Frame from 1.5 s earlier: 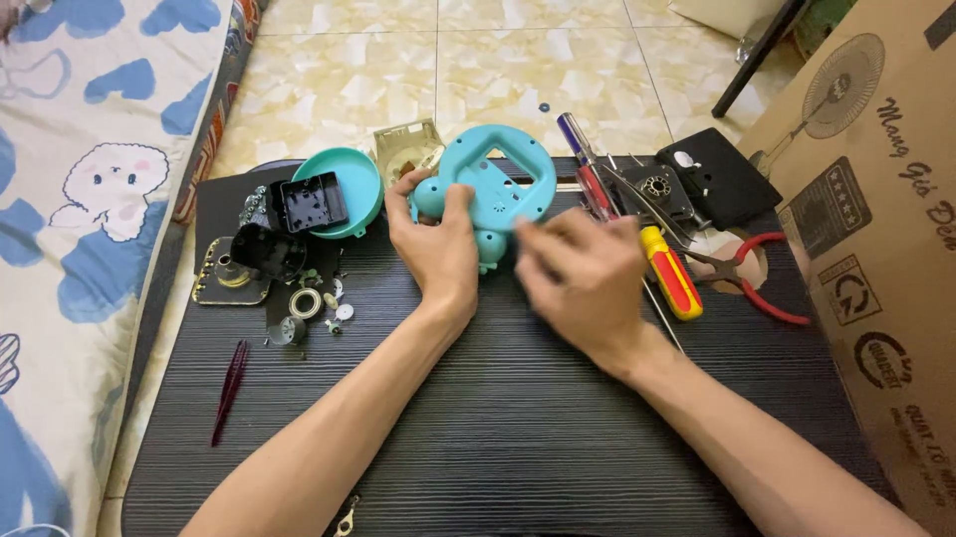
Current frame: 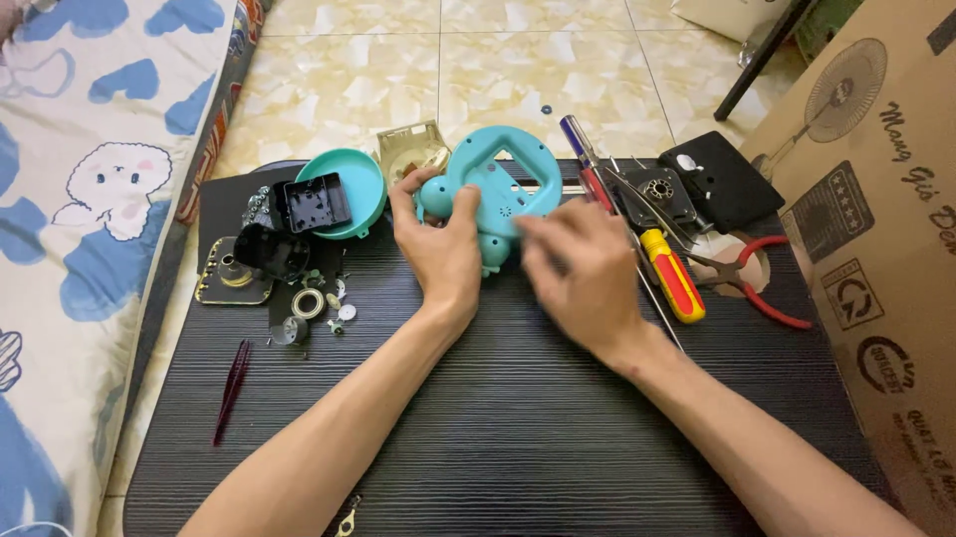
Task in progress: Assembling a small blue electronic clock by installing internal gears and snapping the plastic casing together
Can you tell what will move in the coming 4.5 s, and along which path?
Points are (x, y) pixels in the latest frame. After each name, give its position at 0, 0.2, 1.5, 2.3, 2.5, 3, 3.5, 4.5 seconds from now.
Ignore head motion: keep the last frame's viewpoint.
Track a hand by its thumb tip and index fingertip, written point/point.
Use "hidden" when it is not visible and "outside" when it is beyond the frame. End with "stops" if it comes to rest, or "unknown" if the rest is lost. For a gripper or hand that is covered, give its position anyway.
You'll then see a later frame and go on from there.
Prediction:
left hand: (474, 188)/(433, 169) (470, 185)/(431, 168) (485, 179)/(465, 180) (473, 181)/(434, 151) (472, 181)/(434, 151) (475, 181)/(438, 153) (474, 188)/(434, 156) (466, 184)/(429, 151)
right hand: (530, 239)/(516, 228) (518, 249)/(505, 236) (558, 216)/(545, 192) (547, 231)/(534, 214) (530, 242)/(516, 231) (545, 230)/(533, 218) stops

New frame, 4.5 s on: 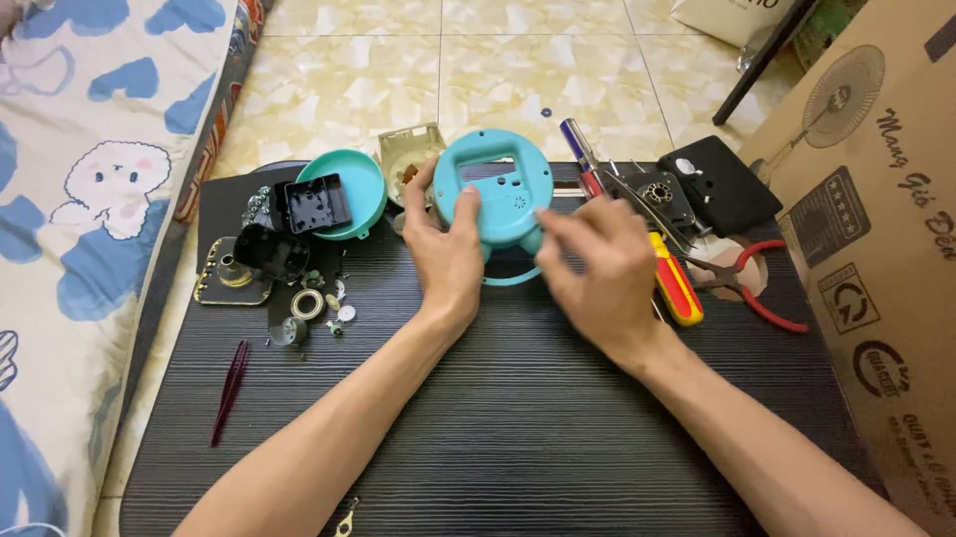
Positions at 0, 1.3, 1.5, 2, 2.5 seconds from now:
right hand: (547, 232)/(535, 220) (533, 246)/(519, 231) (544, 235)/(529, 221) (525, 251)/(508, 239) (516, 252)/(496, 237)

